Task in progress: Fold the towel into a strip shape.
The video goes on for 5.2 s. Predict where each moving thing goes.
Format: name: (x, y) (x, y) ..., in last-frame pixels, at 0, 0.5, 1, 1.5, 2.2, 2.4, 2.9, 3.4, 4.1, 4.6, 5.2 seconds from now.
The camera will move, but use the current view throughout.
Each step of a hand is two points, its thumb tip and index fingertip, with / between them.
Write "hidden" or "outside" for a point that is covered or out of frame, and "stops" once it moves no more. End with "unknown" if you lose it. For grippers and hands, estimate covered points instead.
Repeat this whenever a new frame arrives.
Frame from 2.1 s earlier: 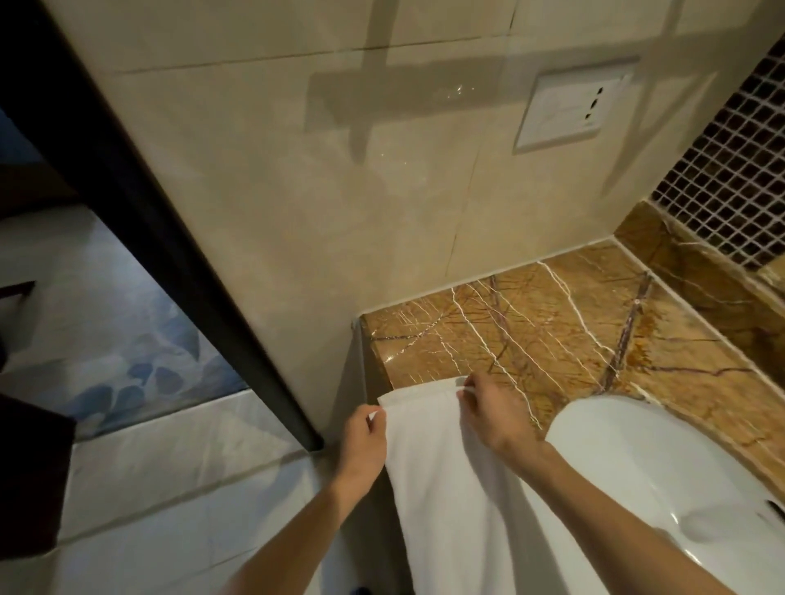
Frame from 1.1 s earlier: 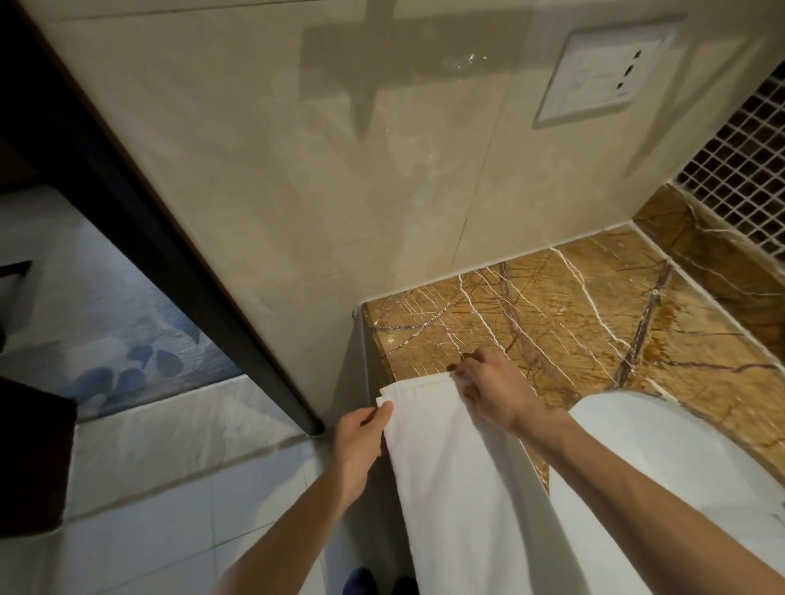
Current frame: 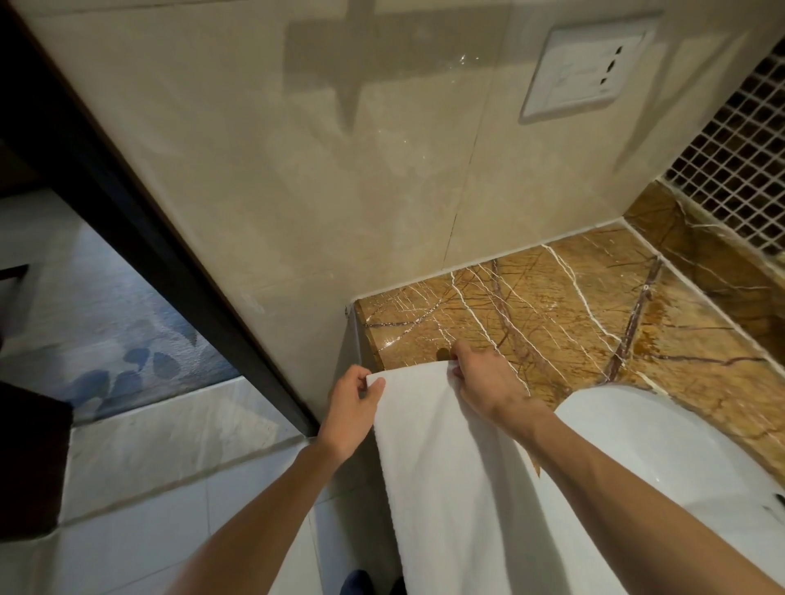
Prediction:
white hand towel: (469, 528) (473, 546) (483, 564) outside outside outside outside outside outside outside outside
left hand: (381, 379)/(376, 382) (440, 429)/(428, 376) (442, 433)/(431, 388) (479, 584)/(455, 508) outside outside outside outside outside outside outside
right hand: (456, 358)/(455, 354) (445, 400)/(441, 363) (450, 407)/(450, 365) (510, 564)/(510, 505) outside outside outside outside outside outside outside

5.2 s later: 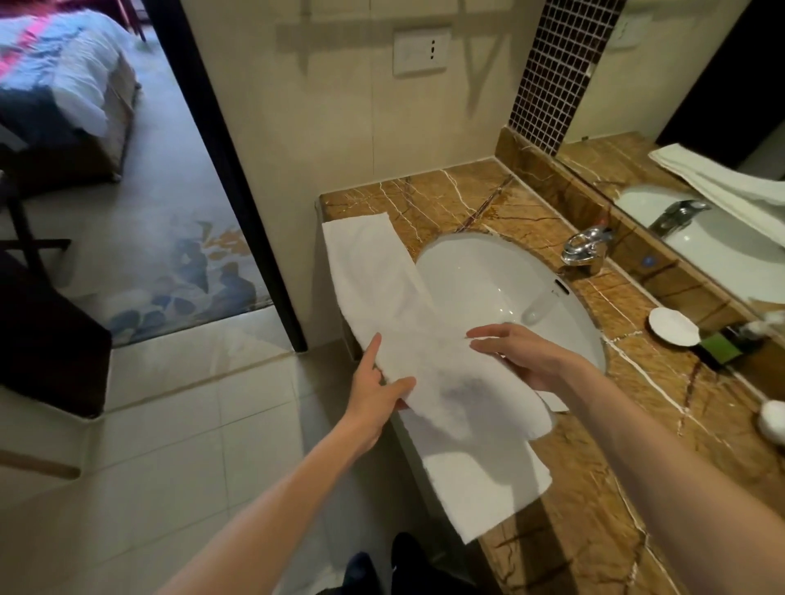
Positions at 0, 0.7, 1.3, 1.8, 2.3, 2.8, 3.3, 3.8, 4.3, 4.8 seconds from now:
white hand towel: (417, 343) (419, 367) (425, 370) (425, 367) (417, 358) (414, 349) (413, 349) (421, 351) (420, 342) (421, 339)
left hand: (414, 382)/(379, 338) (442, 453)/(408, 403) (451, 481)/(430, 426) (444, 461)/(434, 424) (445, 416)/(427, 381) (434, 369)/(415, 336) (438, 369)/(425, 335) (425, 330)/(412, 302) (424, 314)/(415, 291) (428, 307)/(419, 289)
right hand: (472, 345)/(465, 338) (506, 423)/(514, 426) (523, 438)/(533, 438) (516, 451)/(527, 437) (468, 409)/(462, 378) (443, 352)/(448, 352) (436, 332)/(444, 338) (444, 328)/(448, 322) (428, 328)/(430, 303) (429, 322)/(433, 300)

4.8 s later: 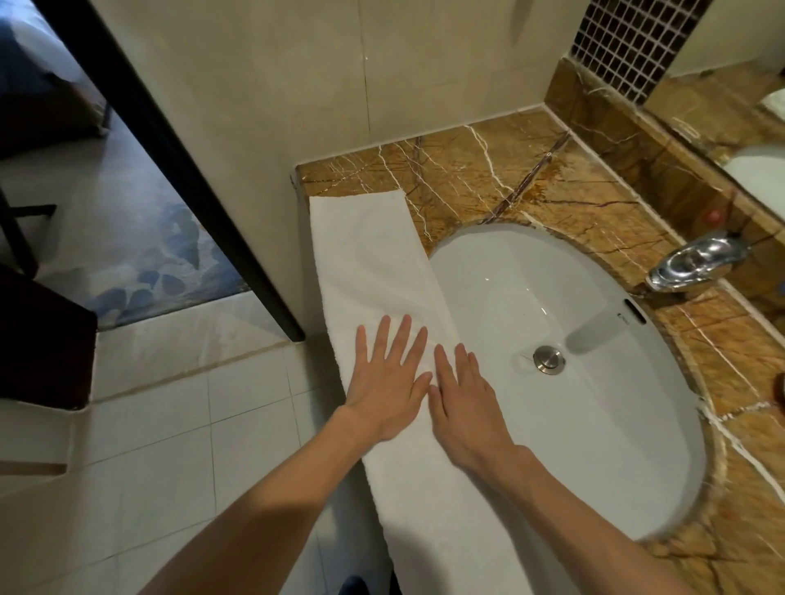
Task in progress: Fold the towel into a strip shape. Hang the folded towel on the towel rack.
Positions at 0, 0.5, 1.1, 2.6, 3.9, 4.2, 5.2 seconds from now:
white hand towel: (420, 411) (403, 384) (402, 379) (392, 218) outside outside outside
left hand: (431, 368)/(421, 327) (347, 354)/(349, 339) (362, 384)/(364, 350) (248, 36)/outside unknown
right hand: (433, 382)/(441, 343) (438, 357)/(439, 357) (437, 348)/(446, 362) outside unknown

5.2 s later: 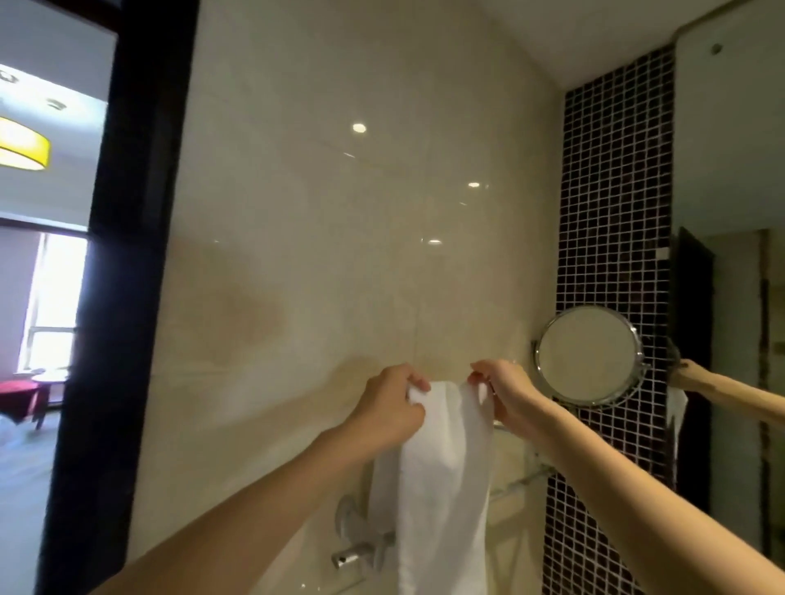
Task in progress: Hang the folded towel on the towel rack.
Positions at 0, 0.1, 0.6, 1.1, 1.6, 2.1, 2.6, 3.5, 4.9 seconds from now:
white hand towel: (444, 472) (439, 496) (456, 594) outside outside outside outside outside outside
left hand: (413, 406)/(427, 390) (407, 429)/(423, 413) (424, 494)/(412, 481) (387, 510)/(369, 531) (412, 516)/(398, 536) (422, 521)/(408, 529) outside/(446, 570) outside outside
right hand: (473, 370)/(472, 384) (465, 397)/(462, 406) (483, 479)/(471, 462) (471, 495)/(464, 488) (456, 507)/(445, 493) (445, 516)/(434, 511) (470, 573)/(461, 546) outside outside

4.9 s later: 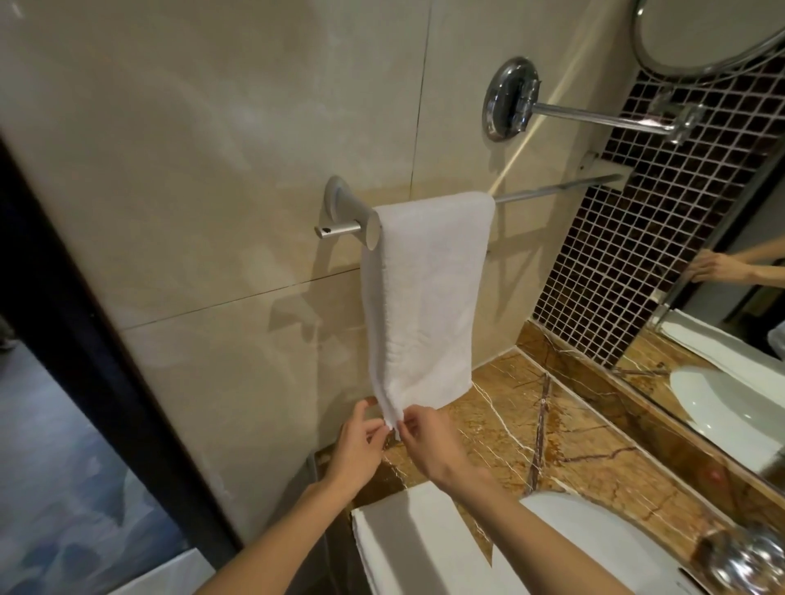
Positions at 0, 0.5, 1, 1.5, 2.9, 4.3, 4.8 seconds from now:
white hand towel: (427, 301) (429, 306) (427, 305) (423, 307) (412, 310) (411, 312) (398, 309)
left hand: (385, 427)/(382, 407) (388, 429)/(389, 444) (392, 439)/(390, 449) (397, 428)/(393, 436) (401, 440)/(395, 444) (406, 445)/(405, 444) (395, 451)/(396, 448)
right hand: (397, 419)/(401, 436) (401, 423)/(401, 432) (395, 423)/(399, 430) (427, 415)/(427, 419) (462, 369)/(459, 359) (481, 406)/(476, 413) (457, 388)/(457, 401)

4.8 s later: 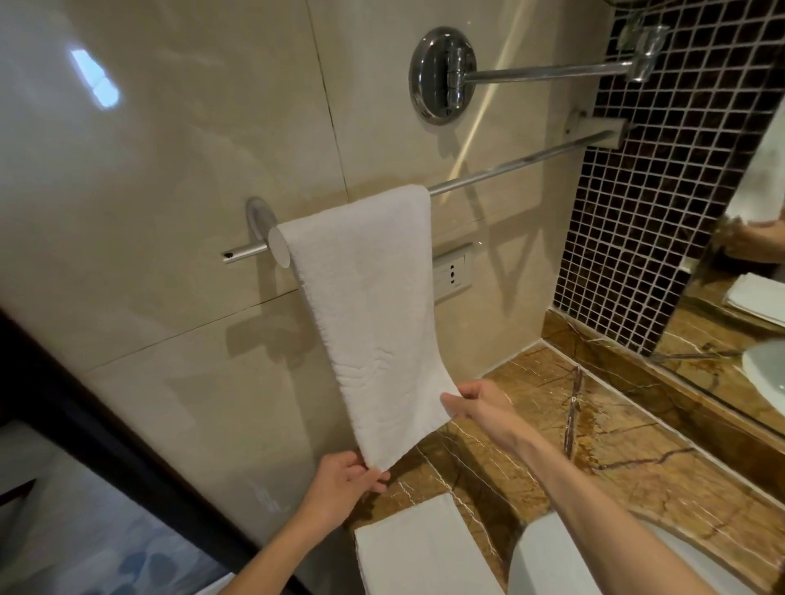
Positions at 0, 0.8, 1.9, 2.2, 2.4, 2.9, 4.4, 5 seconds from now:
white hand towel: (370, 319) (383, 315) (380, 311) (402, 302) (423, 293) (468, 272) (551, 230) (550, 234)
left hand: (380, 469)/(382, 466) (377, 445)/(381, 450) (383, 431)/(382, 441) (400, 422)/(400, 426) (416, 413)/(418, 416) (458, 388)/(459, 388) (528, 334)/(526, 342) (517, 334)/(515, 332)
right hand: (438, 397)/(442, 411) (454, 400)/(455, 388) (322, 206)/(347, 226) (348, 200)/(367, 219) (379, 190)/(390, 208) (449, 169)/(455, 187) (560, 141)/(563, 159) (556, 142)/(564, 160)

